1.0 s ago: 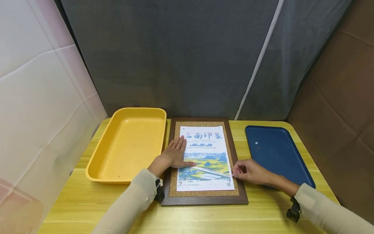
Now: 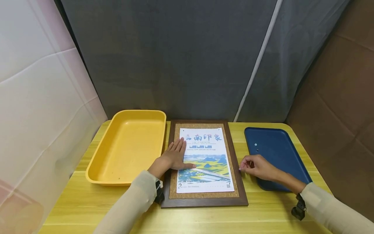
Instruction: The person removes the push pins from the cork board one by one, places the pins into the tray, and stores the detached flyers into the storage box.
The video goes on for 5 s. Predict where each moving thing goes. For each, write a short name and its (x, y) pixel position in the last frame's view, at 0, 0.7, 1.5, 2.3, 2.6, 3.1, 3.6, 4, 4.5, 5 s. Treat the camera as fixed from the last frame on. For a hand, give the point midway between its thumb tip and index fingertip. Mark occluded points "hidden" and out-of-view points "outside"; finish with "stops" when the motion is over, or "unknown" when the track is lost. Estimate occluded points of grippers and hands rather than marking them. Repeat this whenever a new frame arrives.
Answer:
pink push pin: (240, 169) (246, 164) (254, 160) (257, 159) stops
right hand: (232, 169) (240, 164) (247, 160) (251, 160) (250, 159) (251, 159) (250, 159) (251, 156) (241, 156) (232, 161)

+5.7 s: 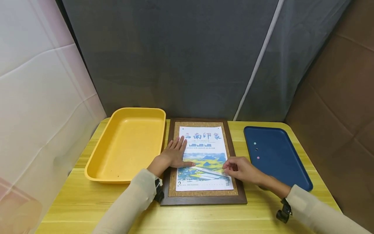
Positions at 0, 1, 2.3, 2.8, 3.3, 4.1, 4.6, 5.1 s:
right hand: (216, 171) (193, 177) (175, 182) stops

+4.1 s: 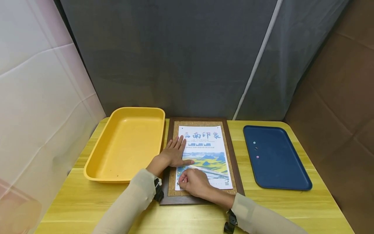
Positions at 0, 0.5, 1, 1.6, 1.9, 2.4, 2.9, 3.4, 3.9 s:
dark push pin: hidden hidden hidden (180, 184) (183, 182) (191, 180) (198, 177) (204, 173) hidden
right hand: (173, 183) (173, 183) (173, 183) (175, 183) (178, 182) (185, 179) (191, 174) (198, 173) unknown

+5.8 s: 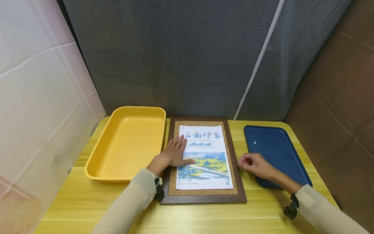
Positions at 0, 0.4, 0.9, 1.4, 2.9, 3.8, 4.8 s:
dark push pin: (238, 166) (245, 164) (250, 165) (256, 165) (260, 163) hidden hidden
right hand: (231, 165) (237, 164) (243, 164) (248, 165) (252, 162) (238, 151) (218, 143)

